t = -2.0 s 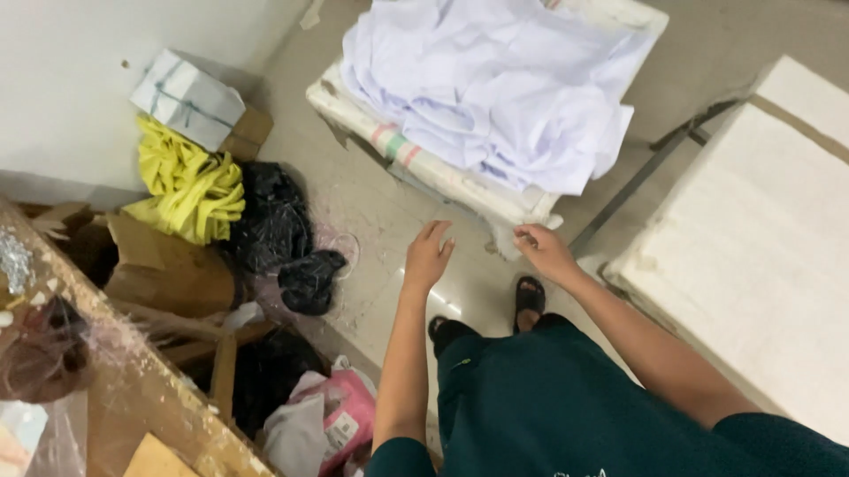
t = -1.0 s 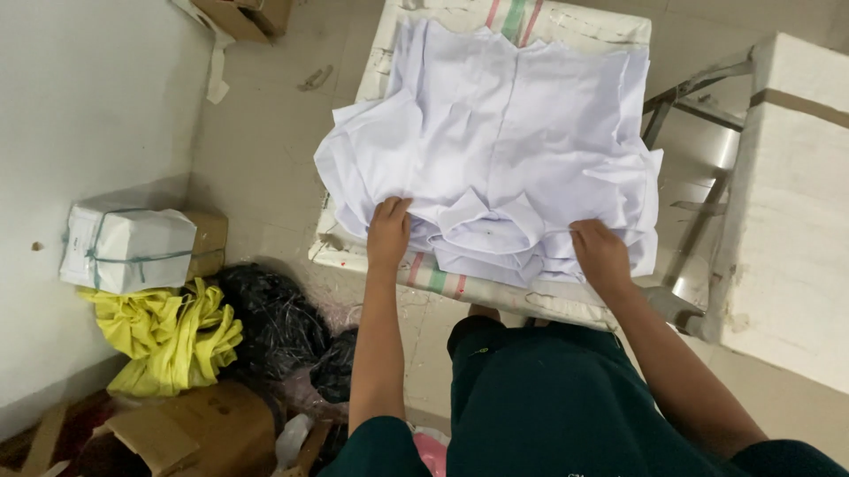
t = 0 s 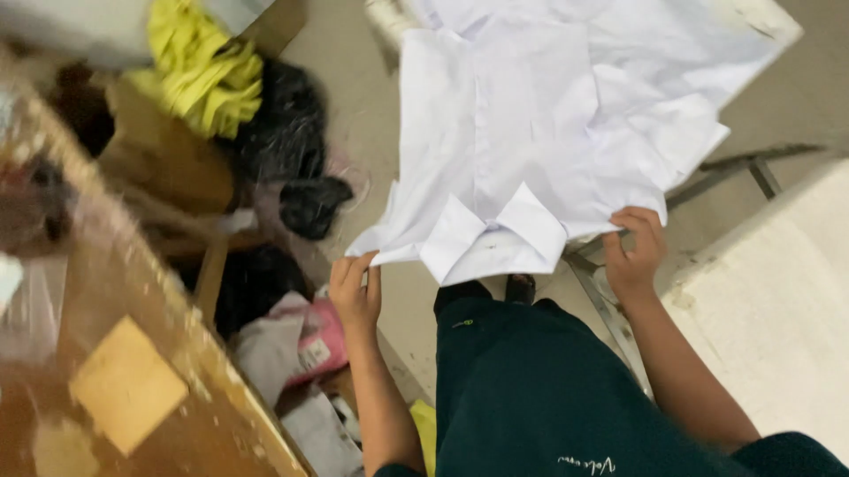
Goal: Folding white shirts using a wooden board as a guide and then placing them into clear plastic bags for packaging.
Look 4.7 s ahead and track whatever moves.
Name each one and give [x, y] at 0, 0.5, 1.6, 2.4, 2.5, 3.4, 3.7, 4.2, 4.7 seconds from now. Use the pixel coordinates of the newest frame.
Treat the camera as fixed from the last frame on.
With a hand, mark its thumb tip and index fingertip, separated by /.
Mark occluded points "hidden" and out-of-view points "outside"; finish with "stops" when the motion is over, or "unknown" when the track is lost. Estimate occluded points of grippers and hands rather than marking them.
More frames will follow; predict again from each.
white collared shirt: [501, 152] [317, 411] outside outside outside outside outside outside outside
square wooden board: [129, 384] [129, 384] [129, 384] [129, 384] [129, 384] outside outside outside outside
left hand: [372, 252]/[377, 252] outside/[259, 474] outside outside outside outside outside outside outside
right hand: [609, 217]/[613, 220] [395, 319]/[399, 315] outside [161, 449]/[147, 442] [127, 411]/[117, 404] unknown

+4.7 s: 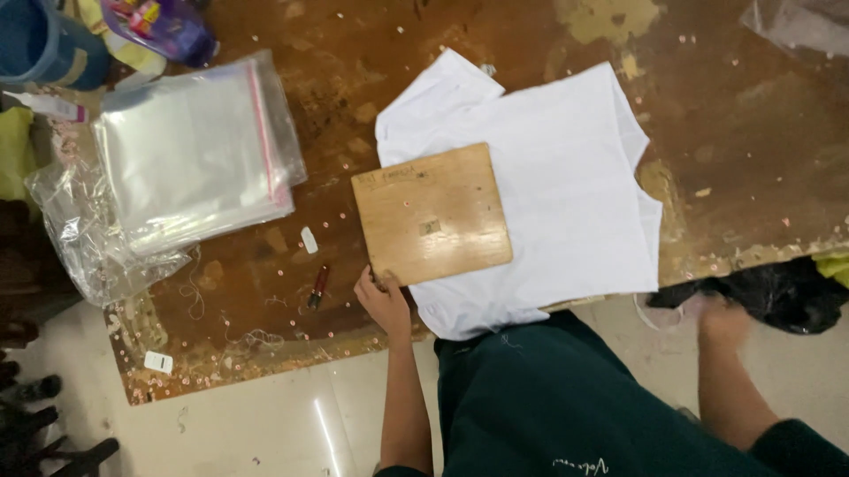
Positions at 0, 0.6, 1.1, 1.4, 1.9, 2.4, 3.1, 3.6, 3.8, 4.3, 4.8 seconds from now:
white collared shirt: [544, 192] [544, 190] [555, 190] [558, 180] [546, 180] [531, 163] [527, 164] [513, 205] [502, 208] [505, 208] [515, 201]
left hand: [382, 276]/[369, 270] [448, 346]/[445, 336] [463, 315]/[465, 311] [434, 230]/[443, 229] [486, 270]/[477, 249] [423, 182]/[415, 163] [390, 161]/[390, 158] [422, 202]/[410, 196] [417, 211]/[413, 203] [410, 215]/[410, 205] [438, 202]/[425, 179]
right hand: [720, 299]/[731, 298] [660, 257]/[670, 270] [655, 267]/[654, 259] [662, 218]/[661, 214] [592, 252]/[599, 228] [608, 159]/[614, 137] [599, 123]/[600, 115] [538, 162]/[539, 148] [475, 146]/[487, 136] [549, 199]/[548, 180] [567, 168]/[588, 145]

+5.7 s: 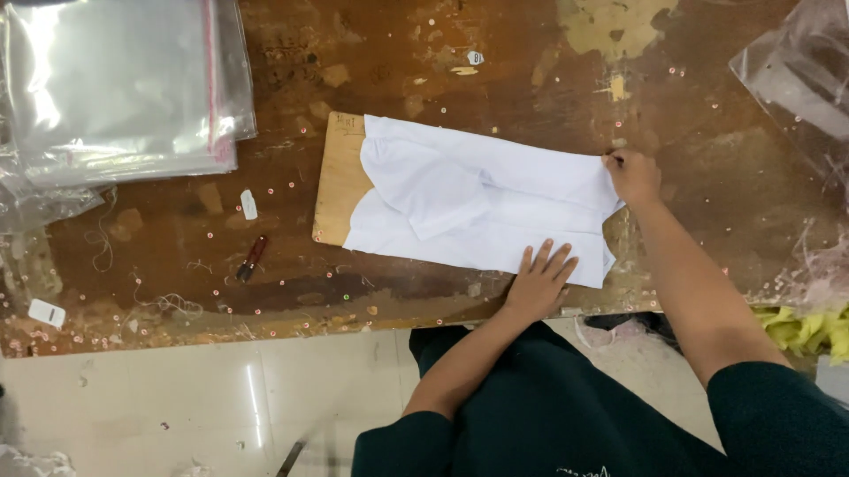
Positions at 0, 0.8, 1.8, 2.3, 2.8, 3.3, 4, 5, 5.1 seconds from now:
white collared shirt: [484, 199] [416, 194] [394, 186] [432, 216] [427, 204] [423, 201] [432, 186] [428, 217] [442, 228]
square wooden board: [340, 179] [324, 182] [447, 248] [489, 284] [488, 270] [480, 268] [591, 314] [644, 179] [644, 179]
left hand: [567, 292]/[577, 261] [387, 251]/[390, 250] [350, 291]/[355, 293] [407, 303]/[399, 288] [404, 277]/[392, 271] [381, 252]/[366, 237] [457, 226]/[450, 193] [421, 265]/[394, 263] [427, 273]/[406, 267]
right hand: [606, 164]/[608, 163] [400, 116]/[404, 125] [461, 146]/[451, 137] [498, 199]/[504, 186] [491, 192]/[500, 182] [508, 266]/[507, 266] [656, 347]/[651, 353] [466, 202]/[479, 192] [483, 219]/[491, 208]

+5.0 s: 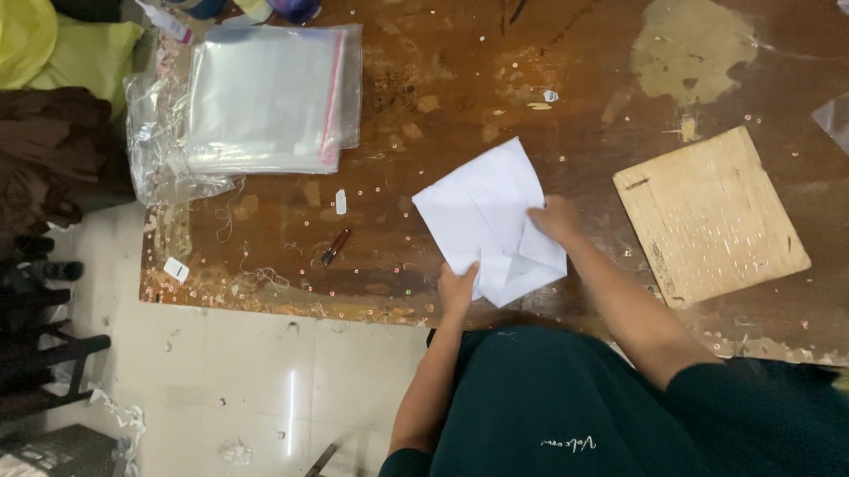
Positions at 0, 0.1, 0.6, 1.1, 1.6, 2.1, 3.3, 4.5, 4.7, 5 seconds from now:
white collared shirt: [491, 223] [502, 233] [520, 221] [485, 233] [469, 223] [523, 234] [557, 290] [528, 205] [536, 204] [529, 198]
clear plastic bag: hidden hidden hidden hidden [256, 81] [374, 144] [495, 188] [521, 181] [531, 194] [527, 196]
left hand: [479, 263]/[454, 261] [484, 271]/[465, 265] [504, 247]/[497, 220] [377, 161]/[377, 158] [308, 128]/[306, 127] [420, 205]/[417, 203] [530, 235]/[553, 232] [570, 322]/[581, 318] [573, 317]/[588, 315] [572, 334]/[595, 326]
right hand: [527, 213]/[540, 207] [542, 229]/[550, 221] [510, 227]/[514, 226] [479, 222]/[487, 225] [457, 211]/[467, 218] [513, 228]/[521, 236] [565, 305]/[566, 294] [522, 255]/[535, 238] [522, 253]/[537, 235] [517, 236]/[537, 216]

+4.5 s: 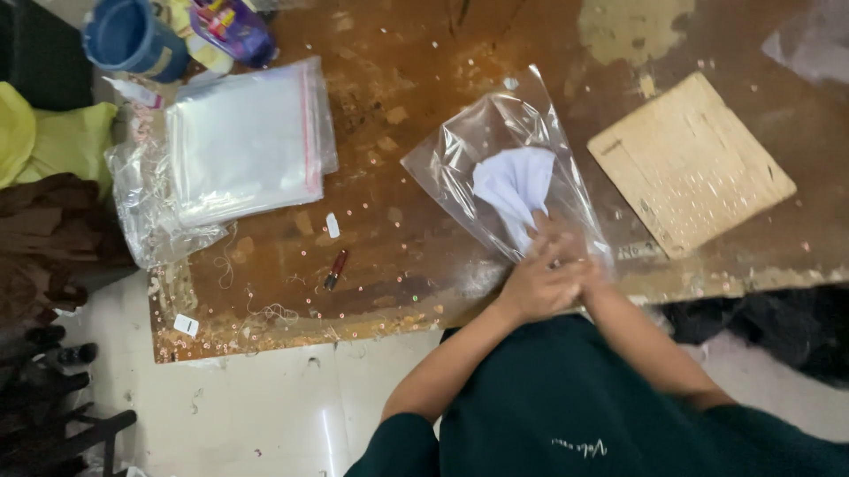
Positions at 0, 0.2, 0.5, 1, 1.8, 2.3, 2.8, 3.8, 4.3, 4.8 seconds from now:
white collared shirt: [517, 192] [524, 191] [517, 186] [507, 204] [501, 196] [494, 171] [506, 183] [503, 166] stops
clear plastic bag: [504, 170] [516, 180] [513, 182] [507, 198] [507, 199] [497, 178] [508, 188] [510, 175] [511, 176] [501, 176]
left hand: [582, 295]/[591, 289] [583, 290]/[597, 284] [585, 305]/[606, 293] [561, 287]/[565, 248] [506, 275]/[486, 253] [521, 216]/[495, 195] [494, 273]/[462, 239] [477, 272]/[475, 262] [476, 261]/[483, 264] [441, 249]/[447, 253]
right hand: [521, 241]/[531, 222] [521, 239]/[532, 219] [512, 223]/[528, 201] [517, 246]/[523, 210] [563, 224]/[550, 206] [539, 241]/[547, 222] [553, 271]/[554, 259] [485, 275]/[483, 272] [487, 280]/[489, 279] [846, 226]/[847, 214]

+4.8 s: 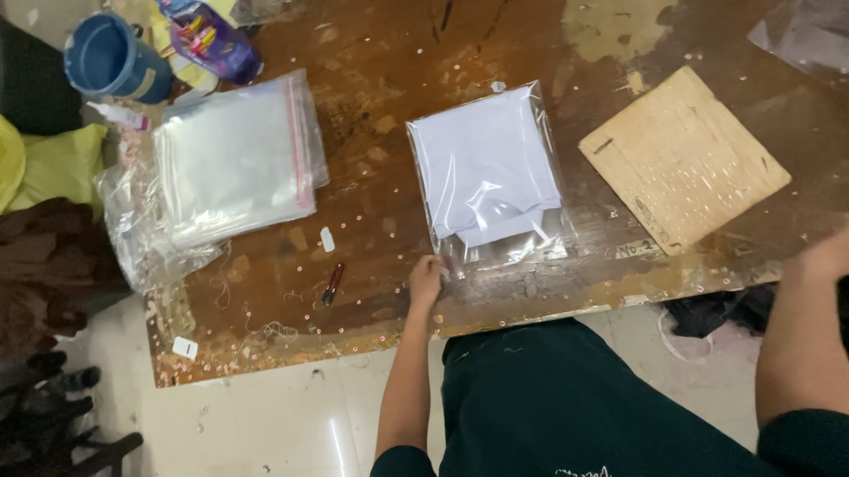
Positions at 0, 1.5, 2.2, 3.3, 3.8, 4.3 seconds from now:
white collared shirt: [484, 168] [492, 182] [489, 182] [462, 191] [412, 4] hidden
clear plastic bag: [488, 179] [492, 182] [490, 182] [467, 198] [418, 10] hidden
left hand: [433, 255]/[440, 259] [443, 242]/[437, 247] [463, 265]/[458, 241] [509, 284]/[505, 256] [468, 205]/[469, 198] [504, 244]/[502, 229]
right hand: [837, 208]/[838, 196] [564, 220]/[570, 228] [539, 257]/[548, 224] [525, 194]/[542, 182] [461, 14]/[465, 7] [505, 194]/[502, 194]

